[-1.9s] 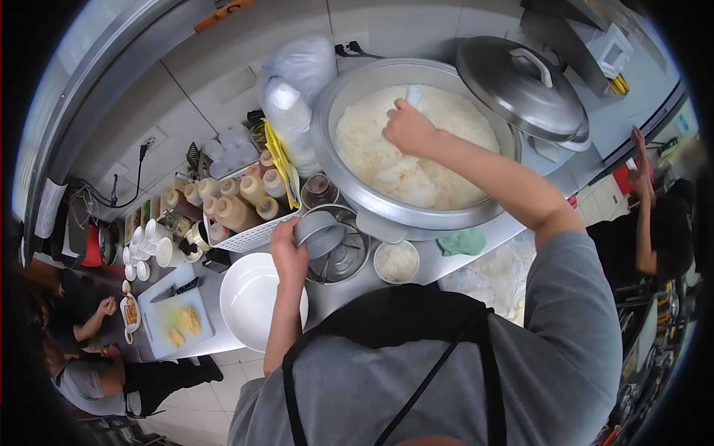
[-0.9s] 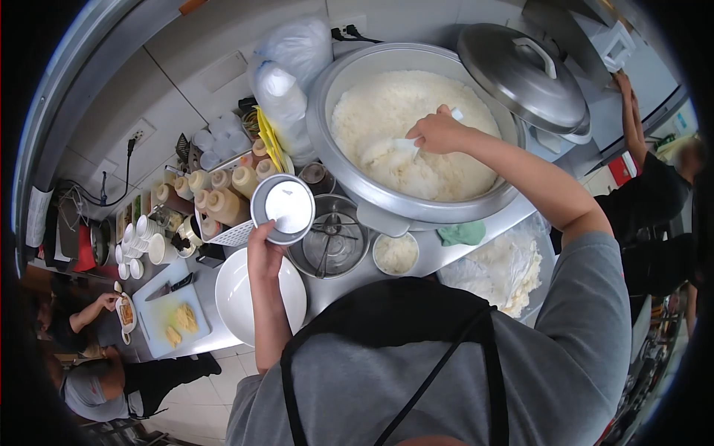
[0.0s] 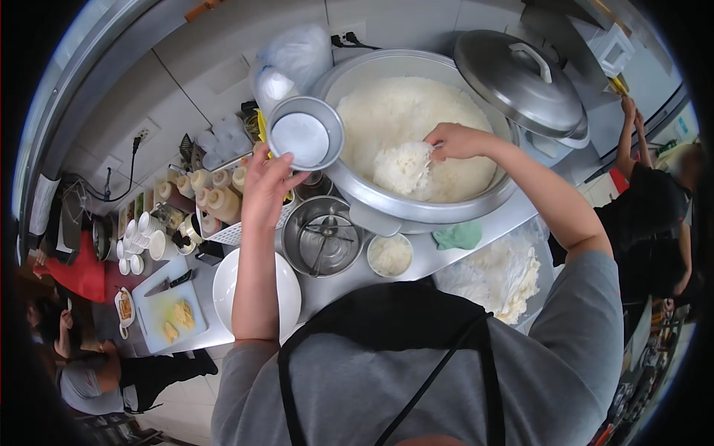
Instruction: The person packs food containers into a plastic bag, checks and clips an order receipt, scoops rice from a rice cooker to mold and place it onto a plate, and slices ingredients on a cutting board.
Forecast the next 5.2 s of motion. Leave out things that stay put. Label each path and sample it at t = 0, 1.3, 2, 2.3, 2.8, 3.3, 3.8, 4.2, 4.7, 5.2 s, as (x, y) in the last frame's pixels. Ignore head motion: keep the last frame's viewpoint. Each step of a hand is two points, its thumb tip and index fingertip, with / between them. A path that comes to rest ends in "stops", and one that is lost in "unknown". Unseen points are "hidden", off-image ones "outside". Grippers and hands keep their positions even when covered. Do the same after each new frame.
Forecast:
white plastic rice paddle: (426, 152) (378, 138) (376, 152) (376, 158) (416, 175) (462, 115) (522, 96) (402, 94) (408, 91) (402, 88)
small round metal mold: (305, 134) (320, 105) (330, 105) (334, 105) (342, 106) (365, 119) (404, 110) (391, 109) (396, 105) (387, 96)
left hand: (287, 156)/(283, 138) (298, 115)/(311, 111) unknown
right hand: (431, 156)/(432, 157) (394, 133)/(390, 131) (388, 154)/(381, 149) (388, 161)/(380, 155) (428, 181)/(420, 172) (473, 127)/(468, 119) (471, 92)/(449, 72) (462, 116)/(424, 91) (463, 114)/(436, 88) (445, 125)/(427, 94)

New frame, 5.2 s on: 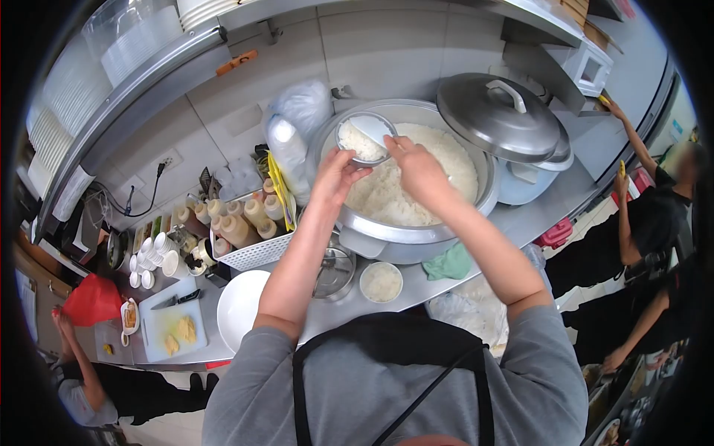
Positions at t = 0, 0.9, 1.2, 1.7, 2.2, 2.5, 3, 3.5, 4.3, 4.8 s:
white plastic rice paddle: (375, 130) (408, 147) (428, 147) (380, 106) (348, 144) (390, 116) (252, 296) (247, 327) (249, 328) (253, 321)
small round metal mold: (366, 138) (347, 124) (341, 123) (363, 143) (350, 159) (282, 218) (251, 321) stops
left hand: (353, 152)/(355, 145) (329, 133)/(339, 129) (323, 134)/(333, 128) (344, 150)/(349, 148) (328, 168)/(331, 164) (260, 238)/(268, 228) (241, 329)/(246, 325) (246, 323)/(241, 321) (248, 323)/(239, 316) (245, 331)/(242, 330)
right hand: (411, 158)/(395, 134) (451, 163)/(427, 146) (453, 155)/(438, 132) (430, 133)/(397, 114) (399, 139)/(372, 130) (425, 128)/(410, 107) (279, 310)/(270, 294) (263, 336)/(255, 323) (259, 332)/(255, 319) (265, 330)/(268, 317)

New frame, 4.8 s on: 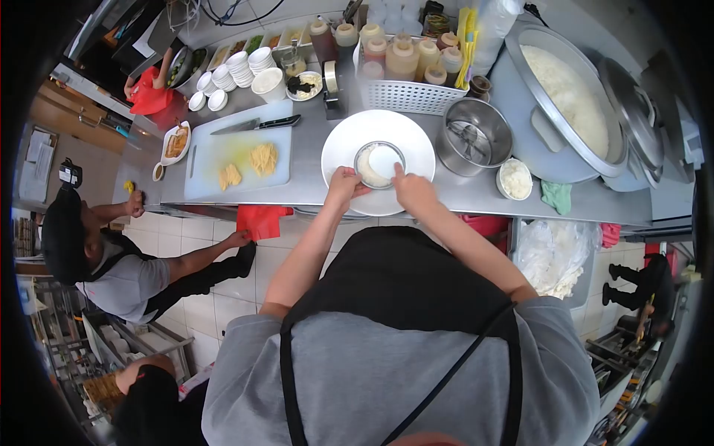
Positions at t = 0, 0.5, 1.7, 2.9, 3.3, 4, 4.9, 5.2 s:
white plastic rice paddle: (386, 164) (381, 157) (461, 130) (471, 138) stops
small round metal mold: (379, 165) (379, 163) (374, 152) (381, 166) (361, 127) (330, 174) (354, 164) (366, 164)
left hand: (361, 174)/(355, 172) (365, 176)/(361, 173) (361, 163)/(365, 163) (387, 185)/(391, 167) (368, 156)/(362, 129) (329, 182)/(327, 180) (334, 179)/(342, 175) (341, 178)/(351, 174)
right hand: (397, 179)/(401, 166) (392, 167)/(394, 160) (476, 130)/(477, 131) (443, 138)/(445, 122) (397, 172)/(401, 167) (381, 187)/(384, 183) (374, 146)/(375, 137) (386, 146)/(389, 140)

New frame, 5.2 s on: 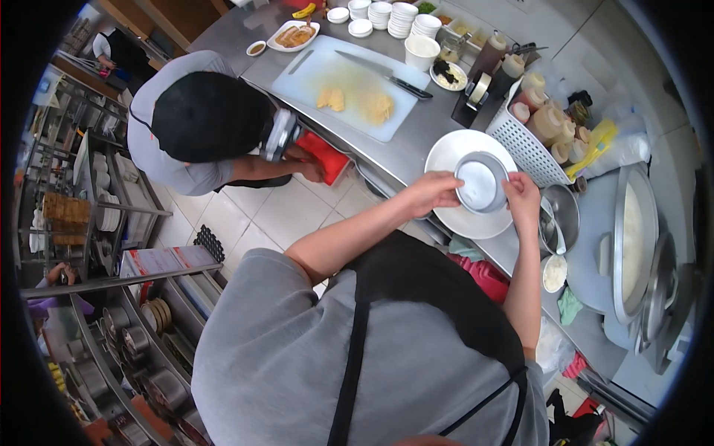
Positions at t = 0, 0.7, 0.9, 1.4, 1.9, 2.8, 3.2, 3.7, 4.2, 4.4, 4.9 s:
small round metal mold: (481, 183) (479, 199) (478, 201) (479, 194) (479, 195) (473, 194) (474, 195) (473, 196) (471, 197) (478, 197) (559, 278)
right hand: (505, 181)/(508, 178) (501, 200)/(504, 201) (501, 201)/(503, 202) (501, 196)/(503, 196) (502, 198)/(505, 197) (495, 197)/(499, 195) (494, 197)/(498, 196) (494, 199)/(497, 197) (492, 200)/(497, 198) (501, 200)/(505, 198) (581, 305)/(583, 303)

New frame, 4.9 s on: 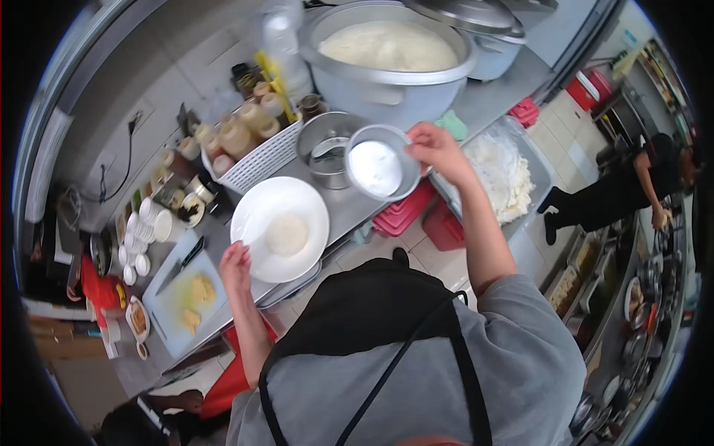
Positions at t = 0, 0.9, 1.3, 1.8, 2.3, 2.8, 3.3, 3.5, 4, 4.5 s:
small round metal mold: (382, 164) (374, 168) (317, 145) (325, 151) stops
large white deep plate: (280, 230) (280, 230) (280, 230) (279, 228) (235, 213) (468, 81) (519, 121) (503, 111) (485, 106) (486, 96)
green cloth: (452, 124) (452, 124) (452, 124) (452, 124) (485, 108) (473, 123) (567, 153) (556, 101) (496, 50) (507, 50)
left hand: (239, 247)/(239, 242) (242, 226)/(251, 224) (232, 245)/(237, 246) (268, 267)/(264, 261) (228, 279)/(220, 272) (431, 91)/(419, 90) (496, 124)/(493, 125) (486, 120)/(482, 119) (471, 120)/(465, 116) (467, 110)/(463, 110)
right hand: (409, 150)/(409, 144) (400, 131)/(394, 126) (329, 122)/(325, 110) (423, 134)/(427, 141) (479, 115)/(474, 107) (466, 136)/(463, 132) (577, 152)/(572, 148) (559, 98)/(559, 98) (494, 45)/(500, 48) (505, 41)/(512, 45)

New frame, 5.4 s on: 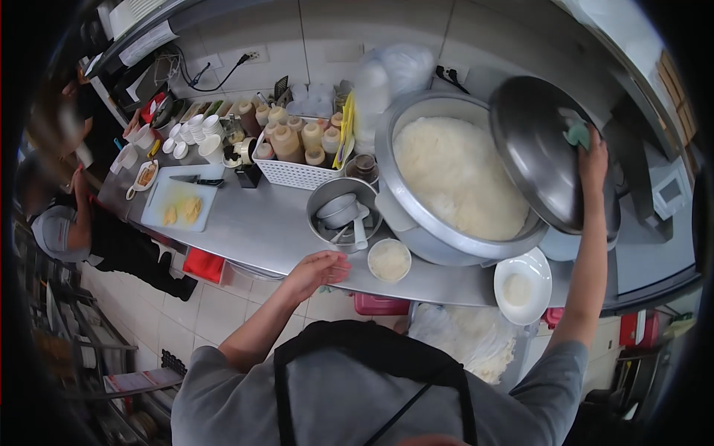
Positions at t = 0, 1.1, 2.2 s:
green cloth: (577, 135) (290, 183) (243, 220)
large metal rice cooker lid: (547, 151) (484, 155) (484, 155)
left hand: (334, 256)/(345, 258) (205, 303)/(203, 286) (162, 258)/(164, 249)
right hand: (582, 145)/(588, 123) (310, 177)/(315, 150) (230, 207)/(234, 193)

